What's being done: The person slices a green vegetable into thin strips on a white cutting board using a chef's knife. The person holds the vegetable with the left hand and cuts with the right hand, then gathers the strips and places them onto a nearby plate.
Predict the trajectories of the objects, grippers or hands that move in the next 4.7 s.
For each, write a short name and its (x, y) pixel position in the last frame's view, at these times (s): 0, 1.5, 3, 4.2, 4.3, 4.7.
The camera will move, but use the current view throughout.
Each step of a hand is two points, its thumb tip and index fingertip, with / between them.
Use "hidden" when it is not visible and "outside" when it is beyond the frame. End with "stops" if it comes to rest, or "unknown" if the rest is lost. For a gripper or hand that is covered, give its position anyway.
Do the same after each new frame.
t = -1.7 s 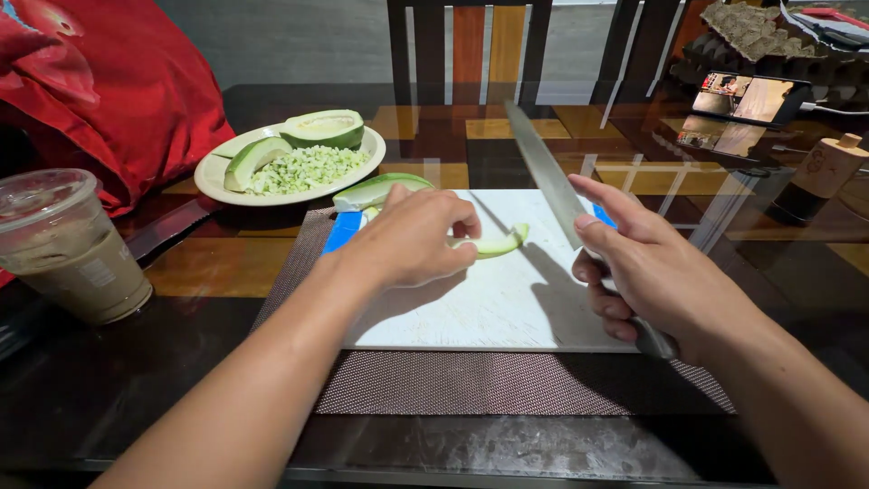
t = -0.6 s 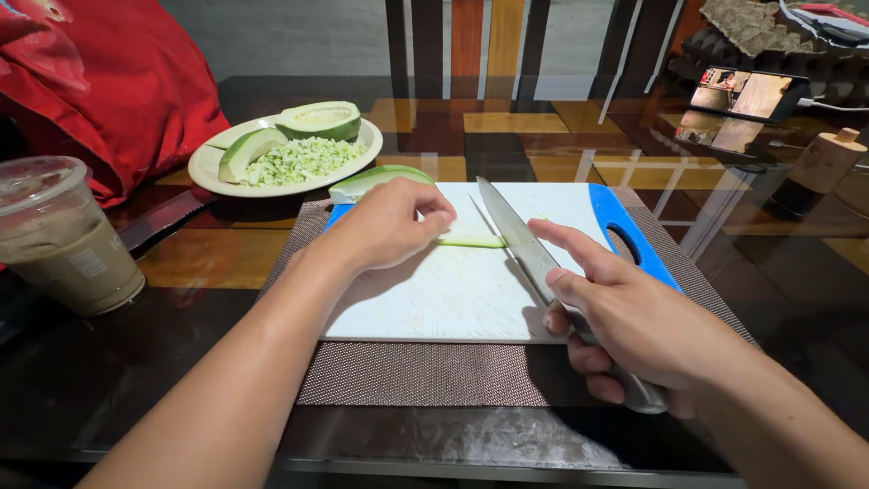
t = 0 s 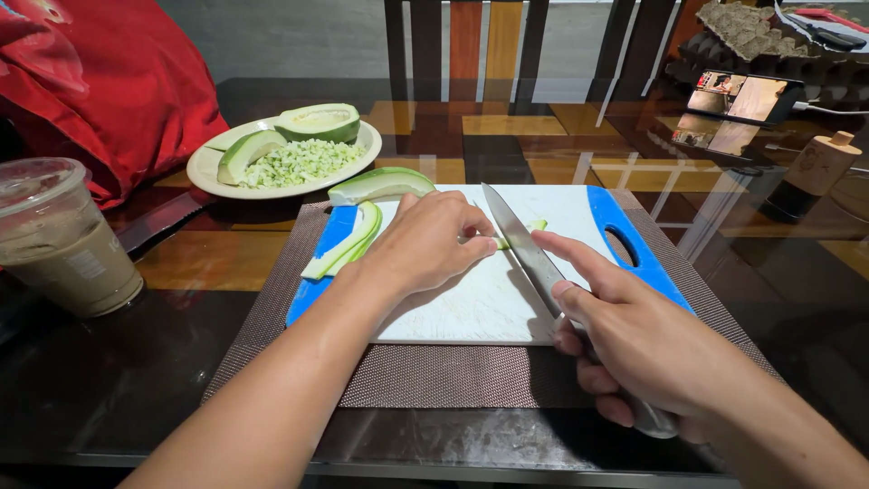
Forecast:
steel chef's knife: (557, 296) (552, 261) (567, 237) (579, 246) (578, 246) (571, 248)
long green vegetable slice: (498, 243) (492, 241) (492, 237) (472, 245) (472, 245) (492, 242)
short green vegetable piece: (535, 227) (535, 227) (535, 227) (445, 211) (438, 214) hidden
left hand: (492, 248)/(485, 243) (484, 242)/(485, 238) (483, 234)/(484, 231) (433, 221)/(423, 221) (431, 218)/(423, 215) (476, 245)/(479, 241)
right hand: (554, 289)/(541, 250) (552, 253)/(533, 218) (558, 233)/(552, 227) (573, 246)/(566, 237) (567, 244)/(561, 240) (566, 244)/(568, 254)

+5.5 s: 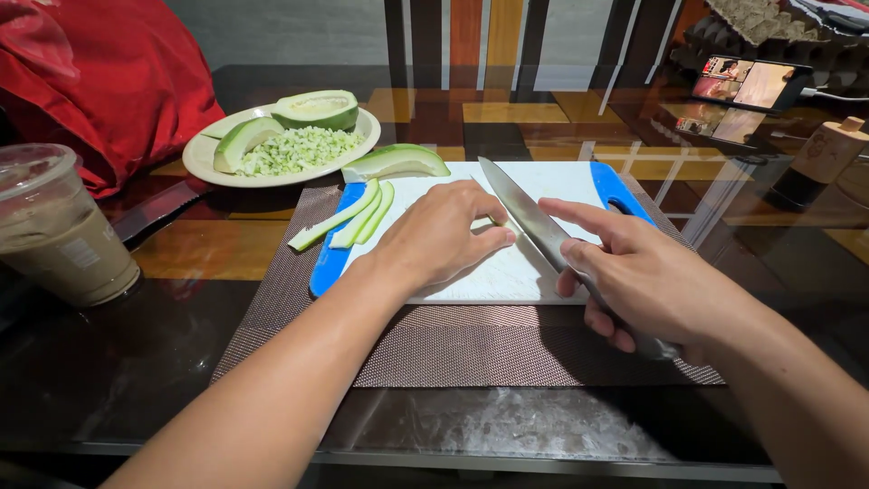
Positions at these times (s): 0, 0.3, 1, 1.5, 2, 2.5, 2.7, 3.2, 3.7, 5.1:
steel chef's knife: (565, 253) (563, 258) (545, 240) (532, 230) (532, 229) (550, 239) (555, 235) (547, 240) (540, 234) (545, 250)
long green vegetable slice: (485, 223) (514, 232) hidden hidden hidden (498, 226) (509, 229) (506, 224) (505, 221) hidden
right hand: (561, 249)/(546, 207) (560, 252)/(543, 208) (547, 242)/(529, 211) (534, 239)/(516, 200) (532, 226)/(520, 196) (550, 235)/(535, 203) (551, 228)/(536, 196) (542, 234)/(524, 202) (538, 230)/(525, 199) (542, 251)/(525, 211)

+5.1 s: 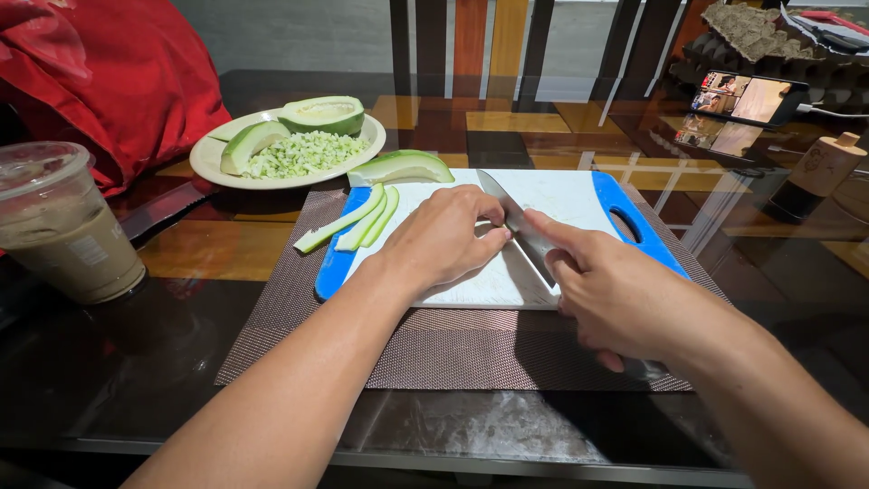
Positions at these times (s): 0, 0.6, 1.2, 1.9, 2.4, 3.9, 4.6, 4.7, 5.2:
steel chef's knife: (546, 258) (537, 248) (524, 231) (543, 254) (532, 234) (583, 237) (584, 245) (579, 245) (560, 261)
left hand: (506, 236)/(495, 223) (500, 235)/(494, 223) (501, 239)/(492, 230) (504, 234)/(497, 225) (506, 237)/(495, 230) (480, 216)/(486, 208) (479, 226)/(486, 212) (481, 218)/(488, 212) (435, 190)/(440, 185)
right hand: (544, 259)/(527, 219) (534, 275)/(507, 217) (524, 245)/(496, 209) (547, 277)/(522, 218) (529, 241)/(519, 200) (578, 230)/(585, 200) (577, 234)/(567, 209) (574, 233)/(560, 207) (554, 244)/(539, 218)

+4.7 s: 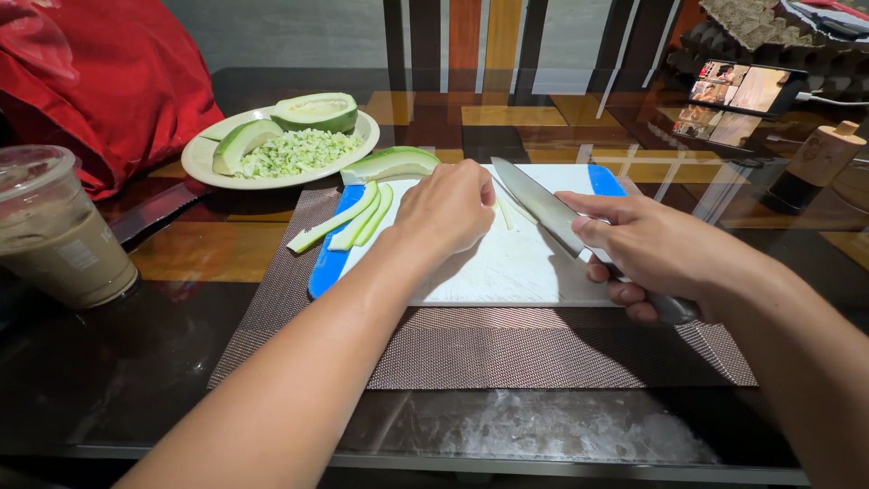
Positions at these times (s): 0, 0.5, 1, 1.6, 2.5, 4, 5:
steel chef's knife: (578, 236) (559, 253) (551, 259) (498, 276) (595, 237) (579, 255) (551, 235)
long green vegetable slice: (504, 213) (504, 213) (504, 213) (435, 245) (409, 224) stops
short green vegetable piece: (432, 197) (432, 197) (435, 196) (465, 213) (516, 242) (521, 231) (515, 226)
left hand: (479, 212)/(485, 205) (431, 184)/(437, 179) (415, 206)/(410, 203) (398, 141)/(384, 143) (500, 226)/(512, 228) (534, 247)/(513, 226) (520, 239)/(506, 228)
right hand: (573, 224)/(559, 199) (552, 236)/(538, 210) (544, 245)/(532, 221) (491, 267)/(479, 235) (590, 228)/(583, 231) (577, 252)/(560, 212) (575, 270)/(559, 229)

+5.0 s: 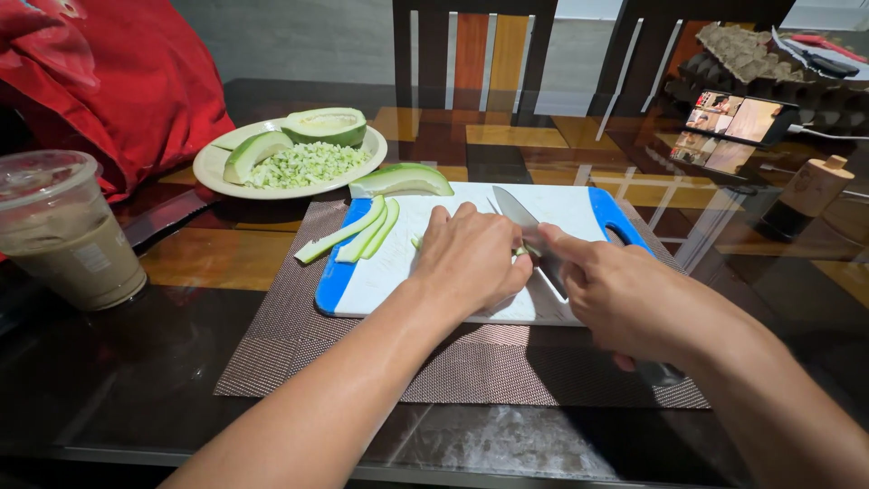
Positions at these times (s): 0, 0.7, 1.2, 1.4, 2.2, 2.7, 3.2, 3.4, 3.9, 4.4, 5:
steel chef's knife: (554, 259) (549, 247) (577, 282) (561, 262) (585, 268) (573, 279) (568, 278) (563, 275) (543, 264) (530, 240) (552, 265)
right hand: (577, 295)/(561, 254) (546, 265)/(529, 221) (585, 296)/(566, 250) (566, 269)/(542, 235) (575, 264)/(567, 218) (565, 276)/(554, 234) (567, 281)/(548, 237) (567, 280)/(547, 240) (572, 285)/(547, 221) (549, 256)/(535, 207) (574, 282)/(554, 230)

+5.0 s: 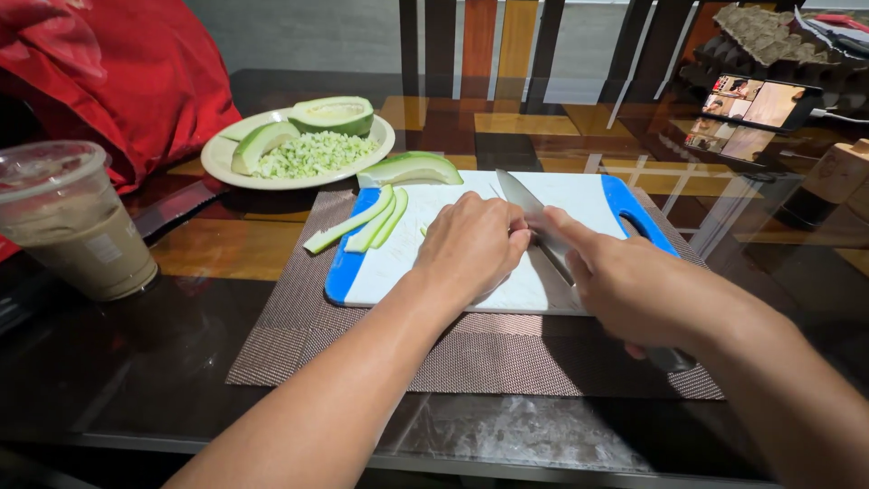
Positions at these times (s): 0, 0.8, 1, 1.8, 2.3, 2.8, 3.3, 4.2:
steel chef's knife: (561, 251) (568, 256) (562, 255) (531, 226) (587, 271) (610, 269) (618, 271) (633, 255)
left hand: (527, 232)/(518, 233) (524, 235)/(513, 235) (522, 233)/(511, 235) (515, 240)/(507, 244) (517, 246)/(509, 235) (514, 243)/(509, 225) (485, 207)/(499, 200) (525, 249)/(525, 244)
right hand: (584, 268)/(562, 216) (562, 261)/(548, 217) (559, 256)/(543, 216) (545, 243)/(527, 187) (589, 278)/(566, 221) (601, 261)/(590, 217) (602, 256)/(594, 215) (623, 241)/(609, 195)

